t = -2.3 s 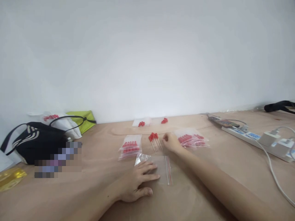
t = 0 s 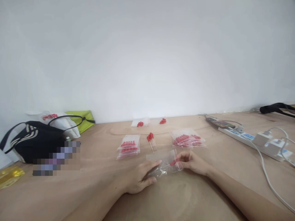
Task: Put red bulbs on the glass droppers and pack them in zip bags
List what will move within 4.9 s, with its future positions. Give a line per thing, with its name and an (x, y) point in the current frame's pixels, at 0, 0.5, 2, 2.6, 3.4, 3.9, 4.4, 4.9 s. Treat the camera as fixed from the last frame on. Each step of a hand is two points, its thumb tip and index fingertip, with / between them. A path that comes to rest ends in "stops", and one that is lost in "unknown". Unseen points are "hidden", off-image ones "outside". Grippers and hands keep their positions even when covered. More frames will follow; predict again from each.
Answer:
glass dropper with red bulb: (153, 141) (153, 141) (181, 138) (180, 154) (169, 166) stops
glass dropper with red bulb: (154, 139) (154, 139) (154, 139) (154, 139) (154, 139) (154, 139) (171, 143) (191, 147)
left hand: (155, 181)/(161, 163) (153, 176)/(160, 170) (153, 176)/(160, 169) (153, 176)/(160, 165) (154, 177)/(161, 167) stops
right hand: (176, 166)/(175, 165) (179, 158)/(182, 165) (179, 141)/(184, 129) (182, 150)/(187, 149) (175, 162)/(181, 170) (179, 155)/(179, 159) unknown

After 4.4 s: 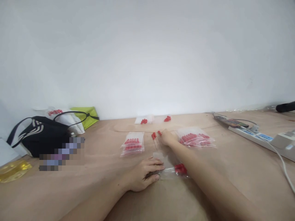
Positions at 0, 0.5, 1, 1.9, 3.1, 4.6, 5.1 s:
glass dropper with red bulb: (186, 143) (201, 147) (194, 152) (174, 165) (174, 165) hidden hidden
glass dropper with red bulb: (156, 140) (156, 140) (156, 140) (156, 140) (193, 148) (172, 162) (172, 162)
glass dropper with red bulb: (154, 142) (154, 142) (154, 142) (154, 142) (154, 142) (164, 132) (199, 147)
left hand: (159, 178)/(167, 169) (159, 177)/(167, 168) (159, 177)/(166, 165) (159, 177)/(167, 166) (159, 178)/(165, 165) (157, 179)/(165, 168) (158, 172)/(163, 162)

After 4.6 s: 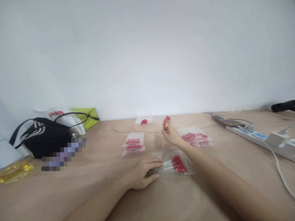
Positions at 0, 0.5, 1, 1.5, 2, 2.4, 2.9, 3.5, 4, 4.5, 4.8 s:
clear zip bag: (172, 163) (173, 163) (173, 163) (173, 162) (173, 162) (172, 162) (169, 164) (164, 146) stops
glass dropper with red bulb: (164, 132) (198, 145) (194, 149) (186, 153) (174, 157) (171, 157) hidden hidden hidden hidden hidden
left hand: (158, 177)/(165, 166) (159, 171)/(163, 161) (160, 172)/(164, 162) (159, 172)/(164, 161) (159, 173)/(163, 159) (158, 173)/(165, 161) (168, 178)/(166, 161) (155, 155)/(159, 152) (160, 158)/(161, 154) (156, 157)/(158, 152) (156, 153)/(157, 153)
right hand: (163, 131)/(163, 122) (196, 141)/(203, 138) (192, 144)/(197, 145) (187, 150)/(191, 151) (181, 153)/(182, 156) (184, 153)/(182, 145) (183, 168)/(183, 167) (175, 156)/(171, 155) (176, 153)/(173, 155) (175, 151)/(175, 155) (177, 150)/(174, 153)

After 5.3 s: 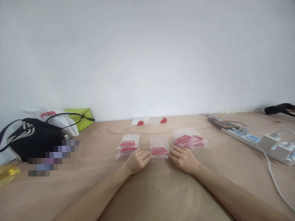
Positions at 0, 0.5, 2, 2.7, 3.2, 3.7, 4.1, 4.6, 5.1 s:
clear zip bag: (159, 148) (160, 147) (158, 148) (158, 147) (159, 147) (164, 140) (166, 141) stops
zip bag of red-bulb droppers: (129, 141) (129, 141) (129, 141) (129, 141) (129, 141) (130, 142) (131, 137) (150, 147) (151, 149)
left hand: (150, 156)/(152, 158) (152, 156)/(153, 158) (152, 156)/(153, 158) (150, 156)/(150, 159) (150, 152)/(151, 147) (130, 151)/(133, 143) (132, 136)/(135, 134) (150, 158)/(154, 150) (145, 160)/(149, 158)
right hand: (171, 155)/(172, 159) (168, 155)/(169, 157) (157, 157)/(158, 159) (171, 154)/(170, 155) (165, 155)/(160, 152) (164, 146)/(160, 142) (172, 156)/(167, 156) (170, 153)/(167, 153) (165, 154)/(166, 157)

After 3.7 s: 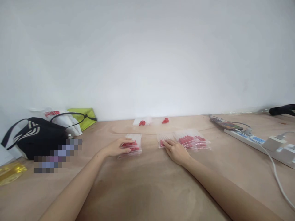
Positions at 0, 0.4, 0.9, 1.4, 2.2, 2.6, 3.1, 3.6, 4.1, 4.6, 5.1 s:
zip bag of red-bulb droppers: (132, 142) (133, 137) (153, 147) (153, 150) (160, 157) (160, 157) (157, 155) (155, 155) (154, 155) (154, 156) (153, 142)
left hand: (132, 151)/(135, 143) (134, 136)/(137, 134) (152, 158)/(156, 150) (147, 160)/(151, 158) (151, 166)/(152, 166) (150, 165)/(152, 166) (160, 163)/(161, 164) (160, 164)/(158, 165) (152, 161)/(153, 161) (152, 165)/(151, 161) (152, 149)/(158, 147)
right hand: (166, 147)/(161, 142) (174, 157)/(170, 156) (172, 154)/(169, 153) (167, 155)/(168, 158) (173, 163)/(176, 168) (172, 163)/(174, 166) (166, 160)/(168, 165) (164, 161)/(165, 164) (167, 158)/(166, 163) (167, 159)/(164, 162) (172, 157)/(167, 157)

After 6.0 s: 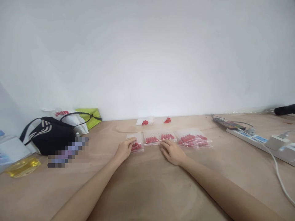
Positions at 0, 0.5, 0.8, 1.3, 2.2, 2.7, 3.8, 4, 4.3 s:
zip bag of red-bulb droppers: (136, 142) (163, 154) (165, 157) stops
left hand: (133, 141)/(138, 140) (164, 157)/(171, 154) (165, 172)/(168, 158) (166, 165)/(168, 162) (166, 166)/(167, 167) (166, 168)/(167, 166) (167, 171)/(169, 155) (164, 182)/(168, 162) (162, 177)/(165, 169)
right hand: (163, 149)/(159, 144) (175, 160)/(169, 154) (178, 165)/(172, 166) (173, 168)/(168, 161) (175, 167)/(170, 163) (178, 170)/(169, 168) (173, 172)/(168, 168) (177, 174)/(170, 165) (174, 172)/(167, 162)

